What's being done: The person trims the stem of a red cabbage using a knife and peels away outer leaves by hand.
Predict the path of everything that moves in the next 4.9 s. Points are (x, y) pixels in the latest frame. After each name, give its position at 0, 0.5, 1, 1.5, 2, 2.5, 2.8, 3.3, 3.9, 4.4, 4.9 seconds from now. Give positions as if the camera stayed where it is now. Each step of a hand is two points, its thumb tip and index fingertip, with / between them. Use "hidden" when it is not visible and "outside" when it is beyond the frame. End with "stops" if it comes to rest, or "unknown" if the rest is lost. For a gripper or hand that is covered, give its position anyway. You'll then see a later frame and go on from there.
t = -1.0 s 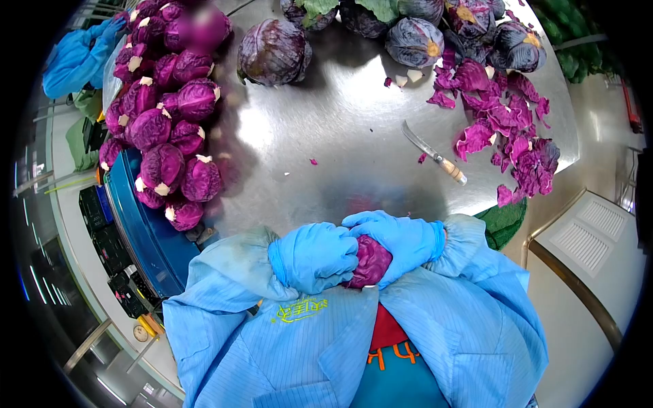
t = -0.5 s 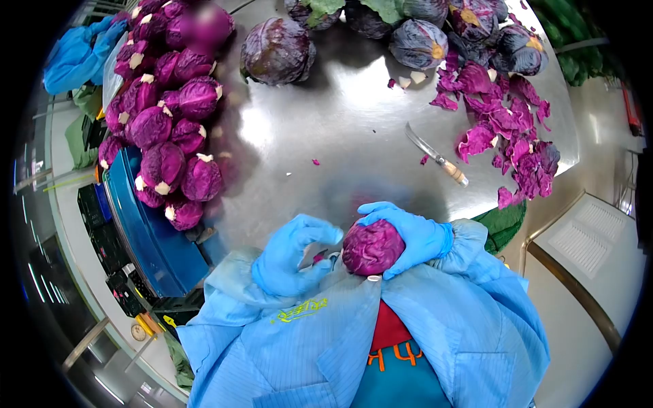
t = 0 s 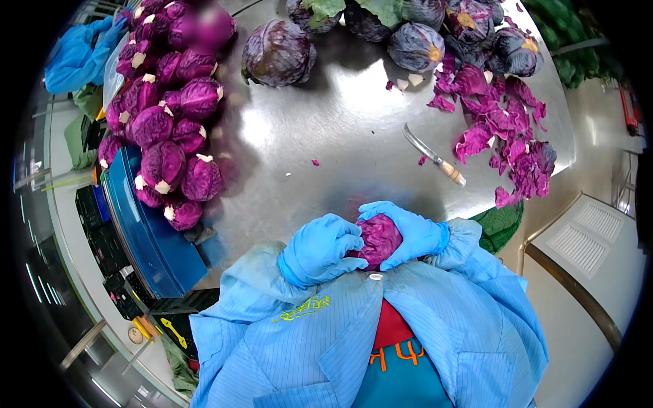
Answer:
peeled red cabbage: (374, 242) (374, 241) (374, 239) (376, 236) (371, 199) (365, 209) (363, 214) (345, 209) stops
left hand: (360, 262)/(363, 241) (361, 259)/(363, 240) (355, 257)/(357, 243) (343, 237)/(337, 206) (373, 243)/(352, 158) (379, 250)/(346, 170) (376, 250)/(345, 180) (355, 232)/(325, 185) (358, 247)/(332, 180) (364, 241)/(321, 183) (357, 245)/(328, 177)
right hand: (383, 269)/(365, 218) (382, 267)/(367, 215) (378, 267)/(368, 216) (388, 262)/(375, 208) (408, 264)/(409, 176) (401, 230)/(396, 204) (397, 225)/(391, 206) (525, 187)/(534, 171) (380, 223)/(376, 200) (416, 216)/(411, 206) (464, 162)/(456, 123)

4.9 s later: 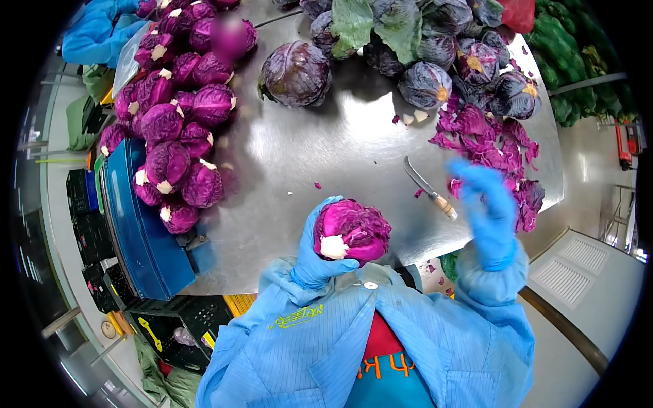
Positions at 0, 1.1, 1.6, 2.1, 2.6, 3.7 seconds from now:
peeled red cabbage: (352, 233) (350, 243) (329, 231) (324, 253) (317, 269) (285, 263)
left hand: (358, 266)/(335, 201) (334, 274)/(345, 206) (352, 268)/(304, 197) (350, 288)/(298, 217) (322, 307)/(310, 232) (288, 296)/(281, 230)
right hand: (462, 199)/(460, 164) (456, 164)/(466, 133) (357, 250)/(363, 233) (357, 269)/(355, 257) (358, 193)/(358, 169) (292, 278)/(289, 272)

